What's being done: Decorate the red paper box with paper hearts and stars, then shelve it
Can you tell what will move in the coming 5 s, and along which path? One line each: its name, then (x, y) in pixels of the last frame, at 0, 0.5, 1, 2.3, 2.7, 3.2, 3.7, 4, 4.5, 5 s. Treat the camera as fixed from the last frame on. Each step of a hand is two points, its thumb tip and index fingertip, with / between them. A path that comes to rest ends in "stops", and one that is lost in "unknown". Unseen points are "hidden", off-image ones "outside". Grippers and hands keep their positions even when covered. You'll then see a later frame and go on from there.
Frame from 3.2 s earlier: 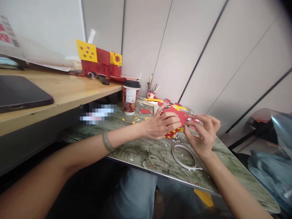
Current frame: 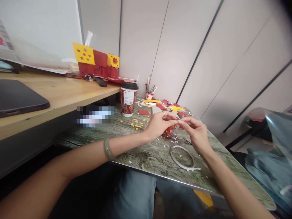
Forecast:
small multicolored paper heart: (179, 122) (176, 122) hidden (180, 126) (179, 125) (178, 126) (177, 127) (177, 127) (179, 127) (179, 128)
black-handled scissors: (190, 144) (190, 144) (199, 147) (198, 145) (195, 142) stops
left hand: (179, 123)/(177, 121) (177, 121)/(174, 121) (172, 130)/(176, 132) (179, 128)/(181, 128) stops

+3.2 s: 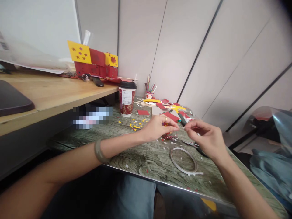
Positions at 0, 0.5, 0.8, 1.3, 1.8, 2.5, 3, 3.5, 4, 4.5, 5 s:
right hand: (187, 129)/(187, 130) (187, 131)/(184, 132) (186, 132)/(184, 133) (186, 131)/(185, 133) (184, 132)/(184, 134) (184, 132)/(183, 135) (185, 131)/(183, 134) (184, 132)/(182, 132) (183, 134)/(180, 132) (182, 129)/(181, 130) (181, 130)/(179, 132)

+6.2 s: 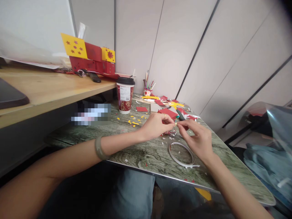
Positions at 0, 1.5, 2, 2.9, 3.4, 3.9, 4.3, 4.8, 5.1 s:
left hand: (173, 125)/(175, 127) (175, 125)/(175, 127) (174, 126)/(175, 127) (174, 127)/(175, 129) (175, 125)/(175, 127) (174, 131)/(178, 130) (175, 122)/(176, 122) (175, 122)/(175, 118) (175, 124)/(178, 121)
right hand: (180, 126)/(177, 126) (178, 125)/(176, 127) (178, 126)/(176, 128) (179, 127)/(176, 128) (179, 126)/(177, 127) (186, 119)/(187, 126) (188, 121)/(187, 120) (181, 127)/(179, 126) (179, 128)/(177, 124)

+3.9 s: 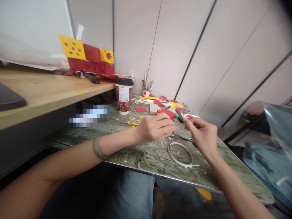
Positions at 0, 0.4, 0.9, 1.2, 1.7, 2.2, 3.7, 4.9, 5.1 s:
red paper box decorated with hearts and stars: (167, 116) (167, 116) (167, 116) (167, 116) (167, 116) (167, 116) (172, 112) stops
small multicolored paper heart: (178, 128) (175, 125) (173, 121) (174, 123) (175, 123) (175, 124) (180, 107) stops
left hand: (173, 131)/(177, 130) (173, 122)/(175, 122) (173, 122)/(173, 118) (173, 123)/(177, 121) (173, 124)/(173, 124) (175, 127)/(172, 127) (173, 116)/(169, 104) stops
right hand: (185, 119)/(186, 126) (187, 121)/(186, 120) (180, 127)/(178, 126) (177, 128)/(175, 124) (179, 124)/(176, 123) (177, 124)/(175, 126) (183, 108)/(181, 111) (183, 112)/(181, 111) (185, 111)/(183, 110)

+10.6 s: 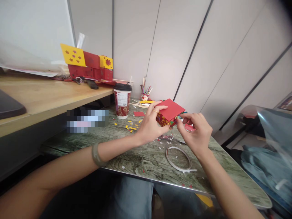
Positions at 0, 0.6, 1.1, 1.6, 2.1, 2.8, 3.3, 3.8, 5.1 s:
red paper box decorated with hearts and stars: (170, 113) (171, 112) (168, 115) (168, 117) (169, 119) (169, 122) (169, 123) (169, 123) (168, 121)
small multicolored paper heart: (178, 117) (179, 119) (179, 116) (177, 118) (175, 117) (171, 114) stops
left hand: (169, 126)/(169, 108) (167, 125)/(170, 108) (165, 120)/(165, 107) (167, 124)/(168, 110) (166, 123)/(167, 110) (161, 118)/(166, 109) (162, 119)/(166, 111) (163, 119)/(167, 110) (162, 118)/(164, 111)
right hand: (179, 120)/(179, 119) (180, 120)/(180, 121) (182, 119)/(182, 119) (176, 119)/(179, 118) (177, 120)/(179, 119) (186, 120)/(183, 112) (182, 121)/(176, 114) (181, 122)/(175, 114) (171, 124)/(175, 116)

